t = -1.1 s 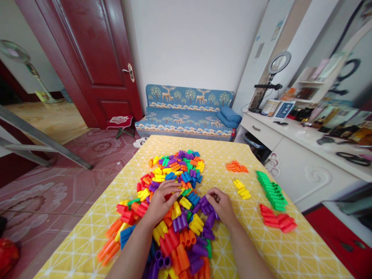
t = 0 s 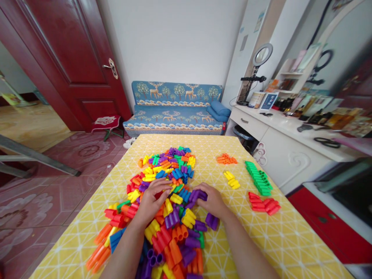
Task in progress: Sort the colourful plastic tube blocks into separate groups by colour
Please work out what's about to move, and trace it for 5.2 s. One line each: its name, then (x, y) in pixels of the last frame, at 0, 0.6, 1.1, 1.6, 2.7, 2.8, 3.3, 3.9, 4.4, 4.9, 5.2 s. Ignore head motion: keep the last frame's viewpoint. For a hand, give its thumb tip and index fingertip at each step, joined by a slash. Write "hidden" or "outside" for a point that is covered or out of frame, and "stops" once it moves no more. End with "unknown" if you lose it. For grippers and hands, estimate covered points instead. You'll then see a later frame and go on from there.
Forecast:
pair of purple tube blocks: (198, 196) (195, 198) (204, 184) (206, 153) (204, 149) stops
purple tube block: (205, 199) (205, 199) (205, 199) (205, 199) (205, 199) (205, 199) (205, 199) (209, 198) (215, 187) (205, 158) (204, 156)
purple tube block: (190, 205) (191, 201) (206, 200) (206, 202) (206, 202) (206, 202) (206, 202) (205, 197) stops
right hand: (198, 199)/(192, 191) (194, 201)/(189, 191) (203, 183)/(203, 180) (206, 151)/(205, 152) (206, 147)/(208, 146) (206, 150)/(206, 149) (203, 164)/(201, 161) (211, 202)/(203, 193) (215, 190)/(211, 183) (204, 159)/(204, 155) (201, 163)/(202, 162)

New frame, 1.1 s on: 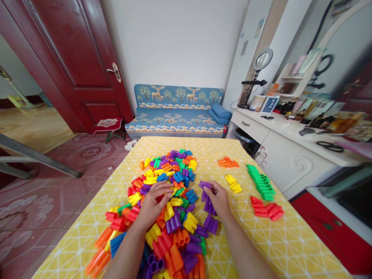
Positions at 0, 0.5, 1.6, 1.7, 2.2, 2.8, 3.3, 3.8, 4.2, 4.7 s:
pair of purple tube blocks: (206, 188) (208, 156) (206, 152) stops
purple tube block: (212, 209) (212, 209) (212, 209) (212, 209) (212, 209) (211, 202) (217, 191) (206, 161) (206, 159) (207, 156)
right hand: (205, 187)/(204, 183) (208, 154)/(206, 155) (208, 150)/(209, 149) (208, 153)/(208, 152) (205, 167)/(203, 165) (213, 207)/(205, 197) (216, 194)/(213, 187) (206, 162)/(205, 159) (202, 167)/(203, 165) (199, 170)/(200, 163)

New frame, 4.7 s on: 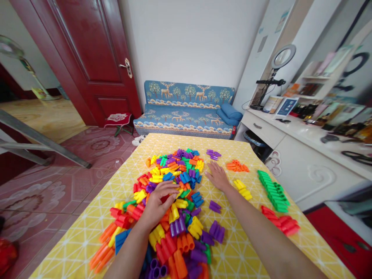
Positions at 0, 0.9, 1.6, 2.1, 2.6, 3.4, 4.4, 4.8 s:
purple tube block: (215, 207) (215, 207) (210, 196) (207, 188) (204, 159) hidden (209, 151) (209, 151)
purple tube block: (217, 232) (217, 232) (215, 230) (210, 190) (204, 166) (219, 165) (217, 161) (217, 160)
left hand: (176, 194)/(180, 193) (207, 209)/(214, 205) (217, 236)/(217, 228) (216, 195)/(216, 193) (211, 160)/(209, 161) unknown
right hand: (206, 172)/(207, 164) (216, 180)/(212, 179) (213, 182)/(209, 182) (212, 180)/(209, 181) (212, 179)/(210, 180) (215, 180)/(212, 171) (214, 179)/(210, 178) (213, 179)/(209, 177)

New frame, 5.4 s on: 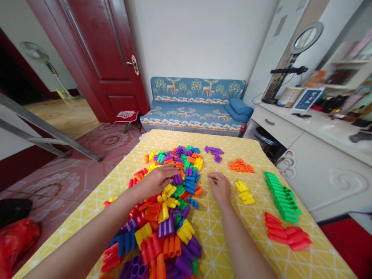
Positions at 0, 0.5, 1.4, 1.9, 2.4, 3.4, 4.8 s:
purple tube block: (177, 179) (181, 167) (210, 154) stops
purple tube block: hidden hidden (169, 158) (168, 157) (184, 154) (214, 163) (216, 161)
left hand: (170, 179)/(182, 174) (184, 170)/(187, 169) (204, 156)/(209, 150) (166, 162)/(174, 157) (181, 156)/(186, 153) (211, 176)/(214, 176) (161, 162)/(162, 158)

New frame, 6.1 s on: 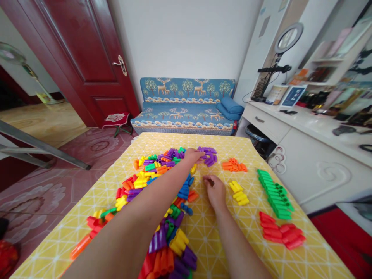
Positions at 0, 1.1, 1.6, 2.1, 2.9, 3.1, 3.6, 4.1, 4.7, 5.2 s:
purple tube block: hidden (148, 162) (149, 160) (195, 150) (200, 150) stops
left hand: (206, 152)/(204, 151) (142, 167)/(152, 161) (148, 162)/(153, 159) (194, 146)/(193, 148) (201, 156)/(201, 155) (163, 172)/(166, 166) (121, 194)/(124, 187) (123, 197)/(125, 190) (122, 197)/(123, 189) (161, 191)/(163, 182)
right hand: (207, 180)/(203, 177) (206, 180)/(203, 178) (206, 180)/(203, 178) (207, 180)/(203, 178) (207, 180)/(203, 178) (206, 180)/(203, 178) (206, 180)/(204, 177) (206, 180)/(203, 177) (203, 182)/(200, 179) (197, 191)/(197, 182)

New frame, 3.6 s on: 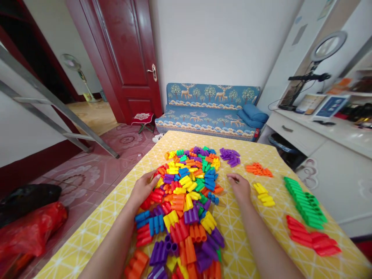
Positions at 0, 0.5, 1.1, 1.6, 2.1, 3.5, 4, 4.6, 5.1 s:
yellow tube block: (209, 222) (209, 222) (209, 222) (209, 222) (208, 220) (265, 202) hidden hidden hidden
yellow tube block: hidden hidden hidden (188, 202) (188, 202) (206, 193) (246, 192) (251, 194) (252, 190)
left hand: (160, 176)/(160, 172) (160, 178)/(160, 175) (160, 178)/(159, 173) (192, 179)/(193, 172) (188, 177)/(186, 182) (217, 200)/(217, 185) (202, 190)/(203, 186) (197, 187)/(199, 185) (196, 186)/(199, 185)
right hand: (231, 177)/(228, 175) (230, 177)/(227, 176) (227, 179)/(224, 177) (224, 184)/(223, 178) (206, 227)/(204, 215) (205, 203)/(206, 188) (245, 190)/(246, 188) (250, 194)/(249, 187) (253, 192)/(253, 185)

